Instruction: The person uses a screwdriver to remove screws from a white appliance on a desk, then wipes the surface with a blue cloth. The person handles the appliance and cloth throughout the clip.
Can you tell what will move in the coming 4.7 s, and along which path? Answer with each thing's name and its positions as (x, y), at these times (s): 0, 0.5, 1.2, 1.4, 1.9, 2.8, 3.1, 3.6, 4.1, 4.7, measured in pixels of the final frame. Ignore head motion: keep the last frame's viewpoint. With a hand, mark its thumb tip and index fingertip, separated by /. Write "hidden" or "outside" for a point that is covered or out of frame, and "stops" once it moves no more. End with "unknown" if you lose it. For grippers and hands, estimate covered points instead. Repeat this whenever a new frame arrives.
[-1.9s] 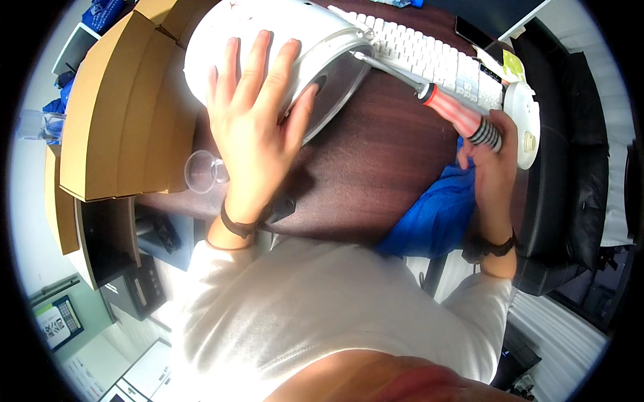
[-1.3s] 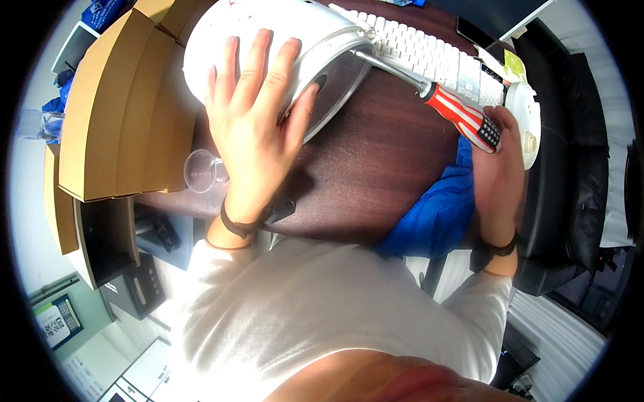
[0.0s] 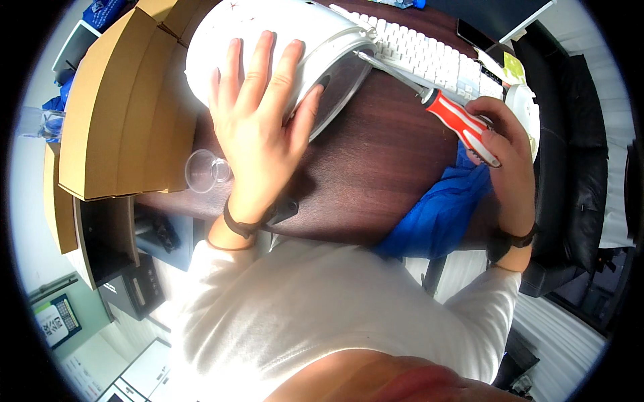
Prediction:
right hand: (482, 136)/(474, 106) (487, 116)/(476, 105) (517, 115)/(497, 100) (499, 132)/(514, 103) (505, 116)/(483, 102) (453, 165)/(480, 129) (492, 145)/(485, 129) (503, 129)/(465, 120) (485, 136)/(472, 108) (494, 109)/(461, 110)

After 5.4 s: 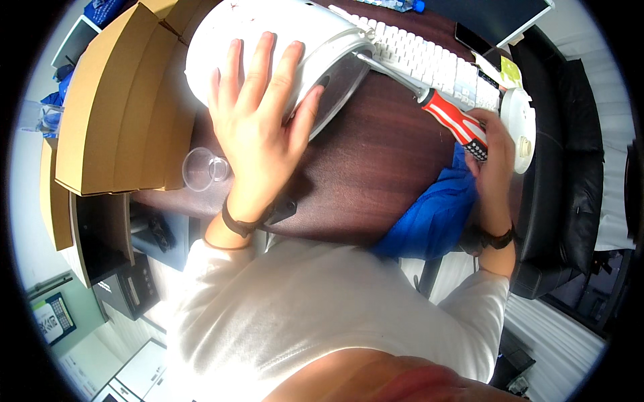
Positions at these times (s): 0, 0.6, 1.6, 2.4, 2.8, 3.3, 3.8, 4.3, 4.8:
screwdriver with flag-pattern handle: (437, 106) (427, 119) (430, 111) (429, 116) (424, 118) (420, 117) (420, 115) (428, 109) (416, 114)
white round appliance: (280, 63) (281, 62) hidden (278, 61) (285, 62) (294, 64) stops
right hand: (489, 123)/(473, 114) (446, 176)/(474, 140) (480, 143)/(468, 119) (460, 142)/(450, 129) (455, 144)/(447, 129) (451, 146)/(446, 132) (448, 146)/(448, 130) (490, 138)/(470, 117) (438, 161)/(458, 135)

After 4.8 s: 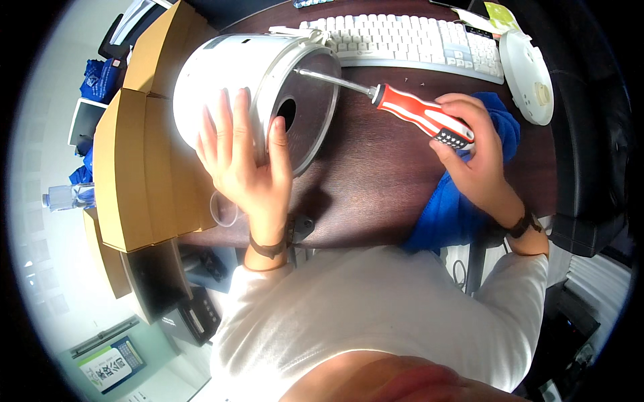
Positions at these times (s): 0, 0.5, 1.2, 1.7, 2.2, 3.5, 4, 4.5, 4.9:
right hand: (436, 143)/(444, 109) (467, 128)/(456, 93) (467, 105)/(442, 119) (464, 101)/(448, 131) (456, 96)/(451, 137) (440, 118)/(431, 106) (432, 126)/(436, 96) (431, 135)/(443, 99) (430, 129)/(429, 98)

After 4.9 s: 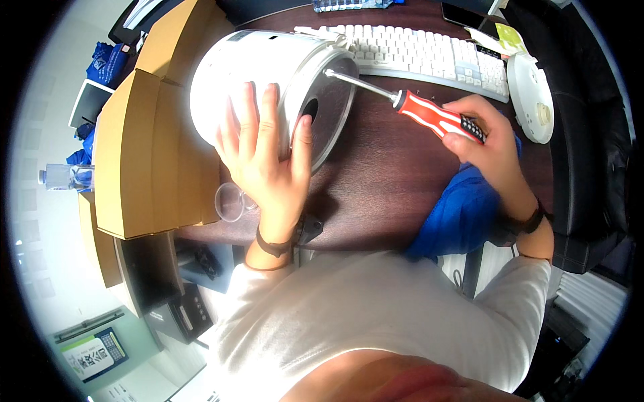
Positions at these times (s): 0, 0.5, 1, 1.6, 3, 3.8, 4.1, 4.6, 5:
screwdriver with flag-pattern handle: (415, 107) (415, 106) (415, 113) (416, 112) (418, 106) (419, 101) (415, 109) (455, 118) (452, 126)
right hand: (444, 139)/(445, 110) (459, 145)/(466, 113) (450, 167)/(470, 120) (450, 163)/(471, 112) (452, 158)/(474, 110) (457, 146)/(469, 117) (449, 150)/(459, 120) (487, 144)/(479, 138) (483, 148)/(473, 143)

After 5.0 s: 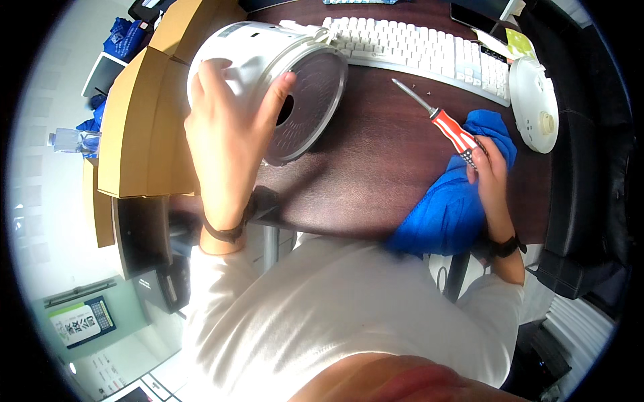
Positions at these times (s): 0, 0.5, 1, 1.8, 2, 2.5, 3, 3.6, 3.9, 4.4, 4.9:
screwdriver with flag-pattern handle: (444, 123) (442, 126) (442, 128) (458, 115) (460, 110) (459, 112) (449, 143) (443, 150) (443, 155) (436, 158) (428, 100)
white round appliance: (268, 88) (269, 90) (263, 100) (280, 72) (279, 72) stops
small metal screw: hidden (414, 86) (414, 86) (414, 86) (414, 86) (410, 81) (377, 105) (368, 113) (362, 118) (363, 126) (350, 52)
left hand: (290, 82)/(229, 67) (285, 76)/(239, 58) (265, 112)/(237, 79) (283, 107)/(241, 82) (287, 107)/(243, 79) (286, 125)/(255, 102) (372, 122)/(362, 96) (363, 119)/(368, 108) (360, 123)/(367, 113) (361, 132)/(368, 118) (322, 129)/(309, 105)
right hand: (474, 147)/(466, 142) (473, 150)/(465, 144) (473, 152)/(466, 145) (480, 133)/(484, 128) (477, 127)/(484, 122) (481, 133)/(486, 125) (488, 169)/(483, 155) (483, 173)/(477, 156) (484, 174)/(475, 160) (478, 160)/(453, 167) (474, 121)/(450, 122)

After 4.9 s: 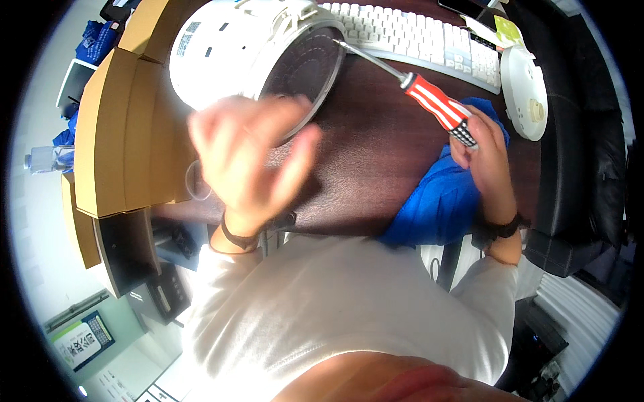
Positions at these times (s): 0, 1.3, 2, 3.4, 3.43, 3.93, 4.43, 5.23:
screwdriver with flag-pattern handle: (421, 90) (411, 78) (419, 68) (398, 70) (396, 69) (403, 63) (406, 68) (414, 76)
white round appliance: (258, 65) hidden (247, 66) (282, 64) (281, 64) (281, 64) (260, 60) (241, 65)
small metal screw: (335, 40) (318, 35) (319, 35) hidden hidden hidden hidden hidden
right hand: (471, 113)/(444, 113) (473, 90)/(451, 78) (481, 95)/(474, 69) (440, 92)/(442, 61) (442, 90)/(440, 60) (464, 83)/(444, 79) (461, 110)/(468, 70) (456, 115)/(458, 78)

